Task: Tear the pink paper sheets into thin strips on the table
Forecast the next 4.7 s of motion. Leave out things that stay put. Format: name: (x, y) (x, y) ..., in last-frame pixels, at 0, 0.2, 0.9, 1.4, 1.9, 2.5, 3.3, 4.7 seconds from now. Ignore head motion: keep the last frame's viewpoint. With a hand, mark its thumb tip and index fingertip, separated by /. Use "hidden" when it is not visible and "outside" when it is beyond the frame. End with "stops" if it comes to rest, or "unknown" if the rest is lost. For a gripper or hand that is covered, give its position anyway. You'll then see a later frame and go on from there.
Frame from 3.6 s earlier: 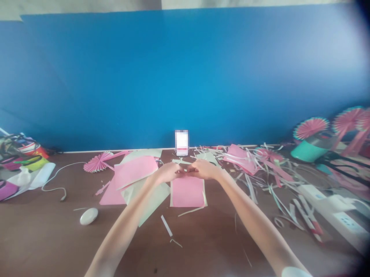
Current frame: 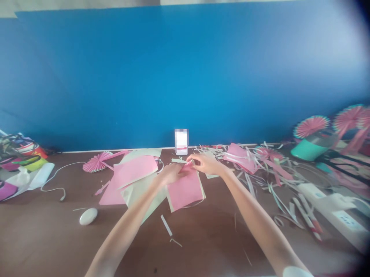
left hand: (189, 172)/(183, 173) (188, 170)/(183, 172) (187, 165)/(187, 162) (186, 162)/(187, 166) (188, 161)/(190, 161) (190, 166)/(190, 168) (190, 170)/(192, 173) (190, 174)/(184, 181)
right hand: (194, 166)/(188, 163) (194, 165)/(187, 163) (195, 165)/(186, 159) (190, 165)/(185, 158) (189, 165)/(184, 157) (189, 165)/(189, 167) (192, 170)/(196, 173) (190, 174)/(195, 176)

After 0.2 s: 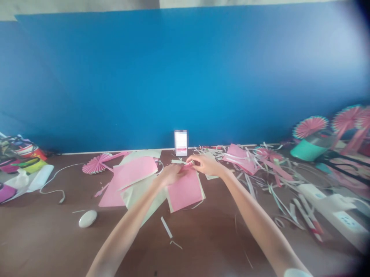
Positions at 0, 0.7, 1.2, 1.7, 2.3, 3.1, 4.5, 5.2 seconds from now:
left hand: (188, 171)/(183, 174) (187, 166)/(188, 164) (186, 163)/(188, 167) (188, 163)/(190, 163) (190, 168)/(190, 169) (191, 171)/(192, 174) (190, 175)/(184, 182) (190, 175)/(187, 180)
right hand: (194, 166)/(187, 164) (195, 166)/(186, 160) (191, 167)/(185, 159) (189, 166)/(184, 158) (189, 167)/(189, 169) (192, 172)/(196, 175) (190, 175)/(195, 177) (190, 175)/(193, 177)

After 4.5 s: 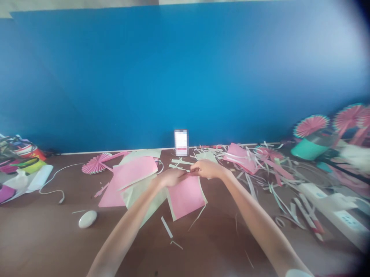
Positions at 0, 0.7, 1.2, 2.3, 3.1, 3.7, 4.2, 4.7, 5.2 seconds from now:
pink paper sheet with pale green backing: (186, 195) (187, 194) (189, 194) (191, 192) (194, 191) (195, 192) (194, 193) (191, 190) (190, 192)
left hand: (190, 175)/(184, 182) (190, 175)/(187, 180) (191, 177)/(190, 180) (189, 174)/(186, 178) (190, 176)/(185, 181) (185, 179)/(185, 184) (185, 179)/(180, 186) (183, 179)/(185, 182) (174, 184)/(183, 180)

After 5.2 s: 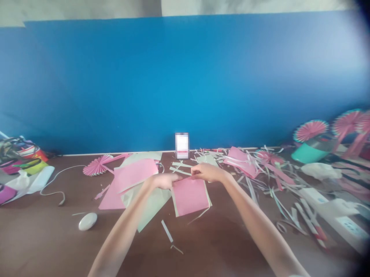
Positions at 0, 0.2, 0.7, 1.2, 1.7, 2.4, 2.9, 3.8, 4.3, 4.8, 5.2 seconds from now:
pink paper sheet with pale green backing: (190, 195) (187, 194) (187, 195) (188, 192) (186, 194) (184, 190) (181, 188) (184, 187) (183, 190) (184, 190) (185, 192)
left hand: (174, 187)/(184, 183) (171, 185)/(180, 179) (185, 182)/(184, 184) (186, 178)/(189, 174) (186, 176)/(188, 177) (185, 174)/(189, 169) (185, 172)/(189, 173) (188, 173)/(192, 171) (187, 176)/(188, 180) stops
right hand: (191, 178)/(196, 179) (194, 176)/(197, 178) (192, 175)/(191, 176) (195, 171)/(189, 172) (190, 172)/(186, 173) (195, 170)/(186, 170) (191, 171)/(185, 171) (189, 170)/(191, 174) (189, 174)/(189, 176) stops

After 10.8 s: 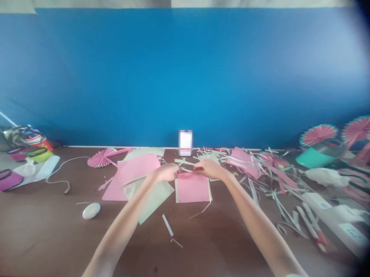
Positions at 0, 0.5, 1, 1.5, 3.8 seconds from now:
pink paper sheet with pale green backing: (193, 188) (186, 182) (187, 181) (188, 184) (184, 186)
left hand: (180, 176)/(181, 177) (181, 170)/(189, 171) (184, 172)/(191, 167) (193, 172)/(188, 170) (191, 167)/(189, 174)
right hand: (195, 171)/(195, 174) (194, 167)/(193, 170) (198, 165)/(193, 167) (194, 163)/(192, 165) (195, 164)/(195, 168)

